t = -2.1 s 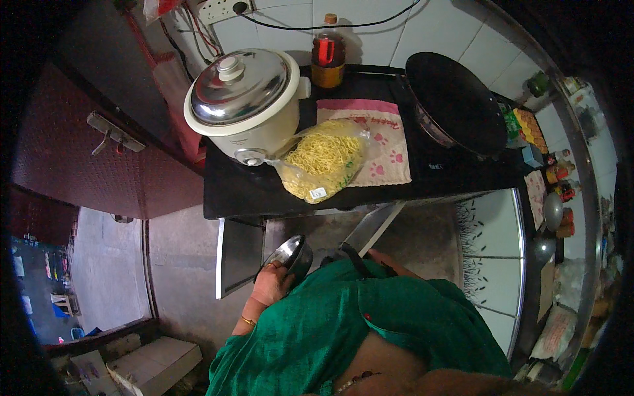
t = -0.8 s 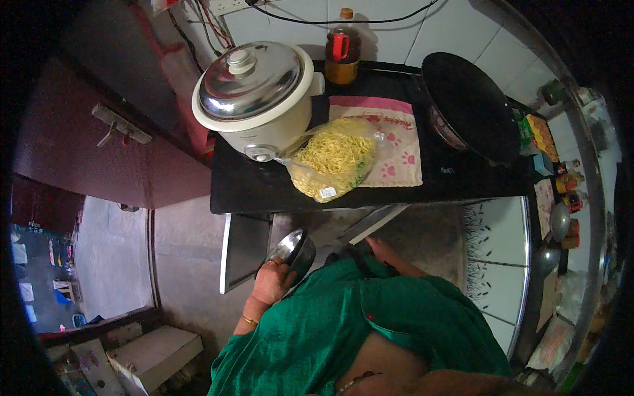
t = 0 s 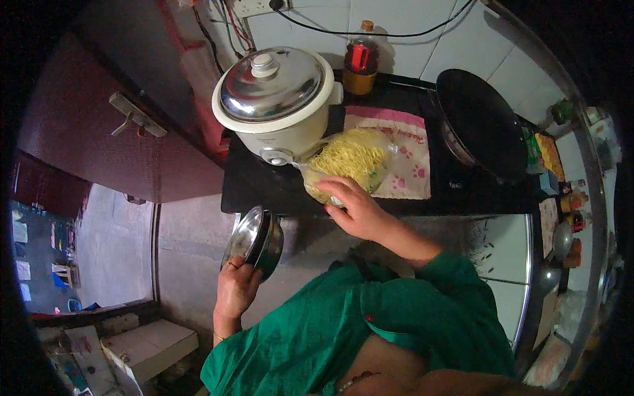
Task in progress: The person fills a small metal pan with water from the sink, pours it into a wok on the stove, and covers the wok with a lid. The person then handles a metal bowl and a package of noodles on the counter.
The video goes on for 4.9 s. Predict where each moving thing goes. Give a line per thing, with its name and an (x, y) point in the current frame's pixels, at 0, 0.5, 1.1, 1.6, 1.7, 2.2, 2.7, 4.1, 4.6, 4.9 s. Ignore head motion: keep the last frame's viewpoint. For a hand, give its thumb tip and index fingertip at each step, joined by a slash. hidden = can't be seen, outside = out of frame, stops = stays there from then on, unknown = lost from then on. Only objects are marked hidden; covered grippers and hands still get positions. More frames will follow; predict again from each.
stacked steel bowls: (255, 244) (251, 240) (255, 215) (261, 176) (259, 176) (260, 173) (262, 163) stops
small metal pan with handle: (563, 241) (563, 241) (563, 241) (563, 241) (563, 241) (563, 241) (563, 241) (576, 231) (568, 235) (574, 242)
white rice cooker with steel lid: (276, 103) (275, 100) (276, 90) (276, 80) stops
left hand: (259, 274)/(253, 274) (255, 268)/(248, 272) (266, 243)/(259, 245) (274, 208)/(273, 208) (276, 206)/(277, 204) (296, 210)/(302, 189) (352, 306)/(347, 300) (405, 313)/(402, 303) (440, 330)/(432, 322) (409, 360)/(400, 353)
right hand: (331, 208)/(322, 187) (286, 175)/(269, 157) (290, 152)/(274, 136) (318, 163)/(309, 146) (327, 171)/(321, 154) (371, 229)/(366, 206) (410, 270)/(402, 259) (554, 249)/(559, 249) (549, 242)/(554, 241) (551, 253)/(555, 254)

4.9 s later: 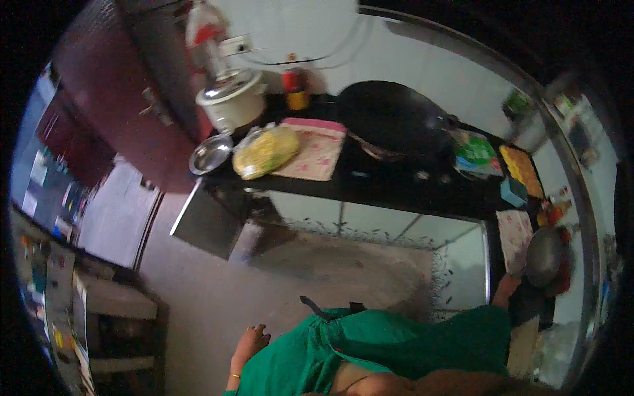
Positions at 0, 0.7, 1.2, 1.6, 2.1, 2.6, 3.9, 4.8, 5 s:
small metal pan with handle: (543, 256) (126, 268) (68, 324) (61, 347) (52, 341) (50, 332) stops
left hand: (268, 336)/(264, 327) (141, 364)/(137, 357) (91, 325)/(95, 325) (80, 350)/(81, 349) (67, 349)/(68, 349) (60, 341)/(62, 341) (62, 346)/(64, 345) stops
right hand: (508, 272)/(516, 275) (165, 314)/(160, 295) (93, 332)/(86, 318) (83, 350)/(76, 344) (63, 320)/(61, 318) (57, 313)/(55, 313) (48, 329)/(46, 327) (53, 312)/(54, 312) (53, 313)/(55, 312)

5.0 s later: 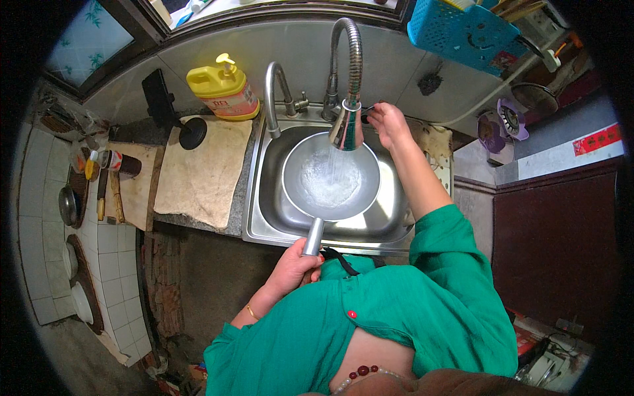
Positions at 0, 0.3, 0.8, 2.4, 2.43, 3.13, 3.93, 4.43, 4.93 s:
small metal pan with handle: (331, 177) (329, 176) (332, 174) outside outside hidden hidden hidden outside
left hand: (321, 261)/(320, 246) (320, 256)/(319, 245) (318, 256)/(317, 242) outside outside outside outside outside outside
right hand: (376, 104)/(373, 102) (375, 103)/(372, 102) (371, 91)/(368, 92) outside outside outside outside outside outside

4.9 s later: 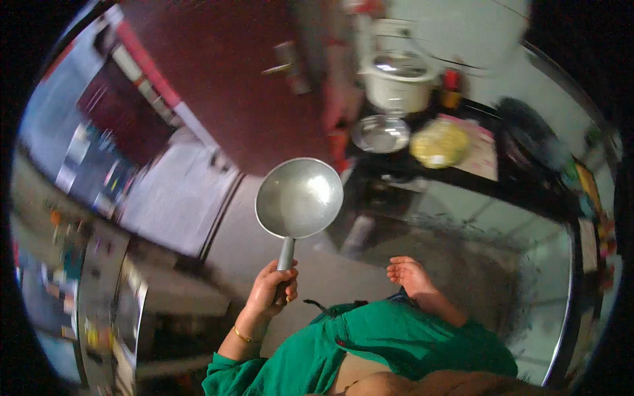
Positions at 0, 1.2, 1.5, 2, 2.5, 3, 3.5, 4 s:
small metal pan with handle: (299, 198) (108, 345) (101, 341) stops
metal faucet lever: hidden (102, 313) (102, 313) (103, 315) (98, 317) (92, 320) (87, 322) (87, 322)
left hand: (291, 274)/(295, 265) (124, 361)/(125, 359) (113, 358)/(115, 356) (109, 355)/(111, 354) stops
right hand: (400, 263)/(393, 260) (109, 311)/(107, 310) (102, 315)/(98, 312) (105, 313)/(103, 313) (91, 334)/(87, 328) (89, 334)/(87, 331) (89, 320)/(87, 317) (101, 314)/(101, 313)

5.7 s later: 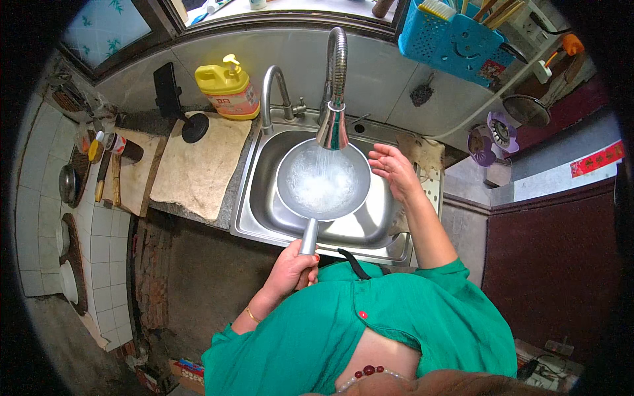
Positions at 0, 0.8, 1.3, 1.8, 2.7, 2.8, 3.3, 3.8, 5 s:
right hand: (381, 158)/(376, 147) (380, 149)/(375, 139) (375, 130)/(375, 122) (371, 115)/(368, 115) stops

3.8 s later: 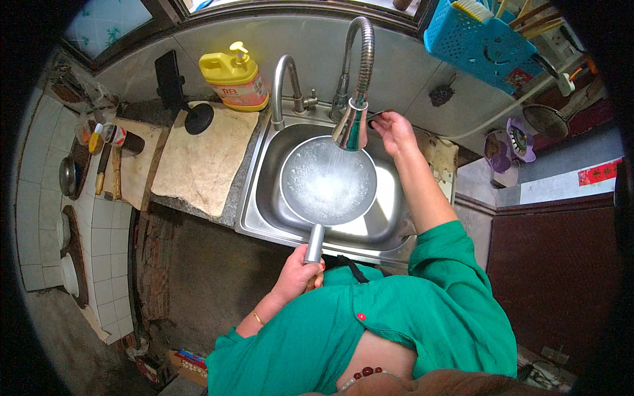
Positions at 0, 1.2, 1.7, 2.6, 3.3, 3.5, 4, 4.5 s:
small metal pan with handle: (328, 181) (329, 183) (328, 184) (325, 185) (326, 184) (339, 182) (458, 244) (512, 393)
left hand: (321, 266)/(321, 254) (319, 268)/(319, 254) (318, 267)/(317, 256) (315, 269)/(315, 256) (314, 270)/(315, 255) (323, 269)/(321, 254) (408, 315)/(410, 299) outside
right hand: (385, 112)/(382, 113) (384, 113)/(382, 112) (384, 112)/(379, 111) (384, 112)/(379, 112) (379, 100)/(378, 100) (397, 114)/(395, 109) (487, 292)/(487, 279) outside

